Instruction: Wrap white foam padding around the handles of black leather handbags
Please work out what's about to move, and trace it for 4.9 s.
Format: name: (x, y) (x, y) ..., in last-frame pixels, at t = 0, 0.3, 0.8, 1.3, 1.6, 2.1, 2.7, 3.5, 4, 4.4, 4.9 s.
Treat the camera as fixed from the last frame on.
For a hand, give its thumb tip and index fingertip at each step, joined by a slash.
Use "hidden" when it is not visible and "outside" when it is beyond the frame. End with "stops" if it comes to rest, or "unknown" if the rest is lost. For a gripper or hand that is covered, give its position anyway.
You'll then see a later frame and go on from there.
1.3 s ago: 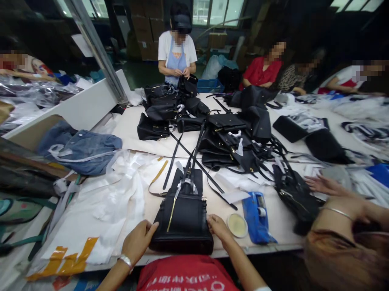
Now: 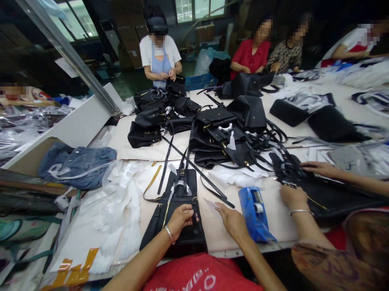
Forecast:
white foam sheet: (212, 208) (206, 202) (199, 210) (195, 208) (196, 209) (202, 204) (205, 209) (203, 208) (204, 208) (205, 211) (206, 206)
right hand: (219, 209)/(217, 204) (214, 209)/(210, 201) (202, 215)/(198, 205) (203, 211)/(200, 201) (204, 211)/(201, 202) (205, 207)/(206, 206) (208, 201)/(208, 200) (207, 199)/(206, 202) (206, 198)/(206, 199) (211, 201)/(208, 201) (207, 198)/(212, 204)

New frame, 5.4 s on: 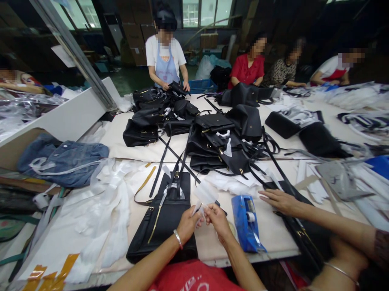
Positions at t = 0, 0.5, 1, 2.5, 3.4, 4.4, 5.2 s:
black leather handbag: (165, 221) (166, 222) (169, 222) (174, 225) (167, 231) (168, 220) (165, 224)
white foam sheet: (201, 214) (204, 213) (208, 218) (200, 226) (197, 225) (197, 220) (192, 220)
left hand: (202, 212)/(204, 214) (203, 216)/(205, 212) (207, 221)/(209, 217) (207, 217)/(205, 218) (205, 219)/(202, 220) (202, 211)/(201, 215) (191, 220)/(195, 226)
right hand: (206, 208)/(207, 213) (207, 208)/(209, 213) (210, 211)/(211, 215) (254, 229)/(254, 232) (269, 265)/(266, 270) (207, 213)/(207, 211) (200, 218)/(201, 211)

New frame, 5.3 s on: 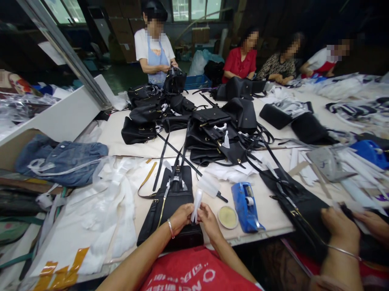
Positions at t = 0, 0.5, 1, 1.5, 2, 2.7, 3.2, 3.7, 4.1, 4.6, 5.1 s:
black leather handbag: (171, 211) (168, 211) (174, 213) (175, 212) (174, 213) (172, 212) (174, 206) (174, 208) (176, 211) (166, 220) (152, 228)
white foam sheet: (209, 184) (209, 184) (209, 184) (209, 184) (209, 184) (209, 184) (209, 184) (207, 185) (209, 185) (176, 192) (152, 214)
left hand: (196, 205)/(200, 210) (194, 205)/(197, 209) (200, 209)/(198, 210) (205, 210)/(202, 214) (204, 209)/(201, 214) (205, 214)/(204, 213) (203, 201)/(205, 210) (204, 205)/(202, 210) (166, 204)/(165, 202) (149, 209)/(153, 203) (140, 209)/(143, 196)
right hand: (200, 209)/(198, 204) (195, 209)/(195, 207) (213, 224)/(211, 209) (262, 222)/(261, 227) (265, 239)/(262, 243) (206, 213)/(202, 211) (205, 207)/(203, 209) (213, 183)/(213, 177) (213, 185)/(216, 182) (176, 195)/(178, 189) (147, 214)/(149, 205)

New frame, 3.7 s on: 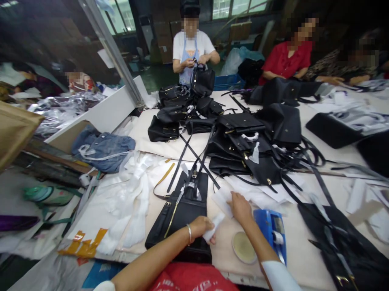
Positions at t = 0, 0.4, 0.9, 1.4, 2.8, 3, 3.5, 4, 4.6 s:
black leather handbag: (184, 219) (188, 222) (183, 227) (175, 233) (179, 228) stops
white foam sheet: (213, 228) (204, 222) stops
white foam sheet: (223, 201) (226, 201) (189, 202) (162, 221) (155, 212) (155, 212) (159, 213) (160, 215) (164, 210)
left hand: (217, 227)/(214, 231) (177, 213)/(176, 210) (159, 214)/(164, 209) (151, 215)/(156, 201) (155, 210)/(160, 203) (154, 210)/(159, 205) (154, 209)/(161, 202) (157, 211)/(163, 203) (162, 212)/(168, 207)
right hand: (231, 202)/(232, 194) (231, 204)/(235, 202) (188, 208)/(191, 200) (156, 221)/(160, 210) (156, 201)/(155, 199) (157, 201)/(158, 199) (166, 204)/(168, 200) (158, 204)/(159, 206) (160, 207)/(162, 207)

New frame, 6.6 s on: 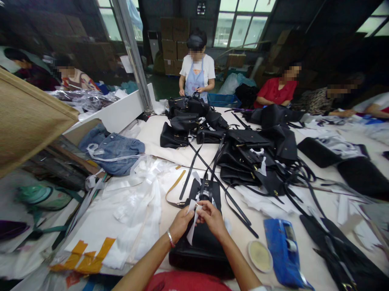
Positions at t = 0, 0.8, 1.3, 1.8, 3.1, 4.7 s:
white foam sheet: (193, 219) (192, 220) (195, 215) (195, 218) (200, 226) (197, 222)
left hand: (196, 210)/(200, 207) (196, 213)/(198, 212) (200, 221)/(202, 212) (197, 218)/(200, 217) (209, 225)/(205, 220) (202, 220)/(197, 215)
right hand: (199, 210)/(199, 205) (197, 213)/(198, 208) (197, 212)/(201, 212) (199, 215)/(199, 215) (206, 220)/(207, 221) (268, 266)/(266, 270)

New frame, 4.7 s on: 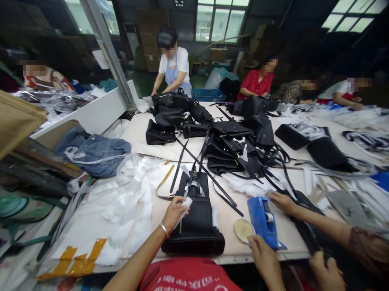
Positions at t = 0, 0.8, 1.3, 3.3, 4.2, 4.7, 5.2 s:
white foam sheet: (184, 209) (180, 211) (182, 210) (181, 212) (181, 210) (174, 210) (186, 206)
left hand: (188, 206)/(184, 203) (184, 203)/(183, 200) (186, 206)/(182, 200) (185, 213)/(184, 216) (182, 213)/(183, 215) (177, 204)/(181, 210) (185, 206)/(183, 211)
right hand: (247, 235)/(246, 239) (189, 201)/(187, 204) (186, 199)/(186, 200) unknown

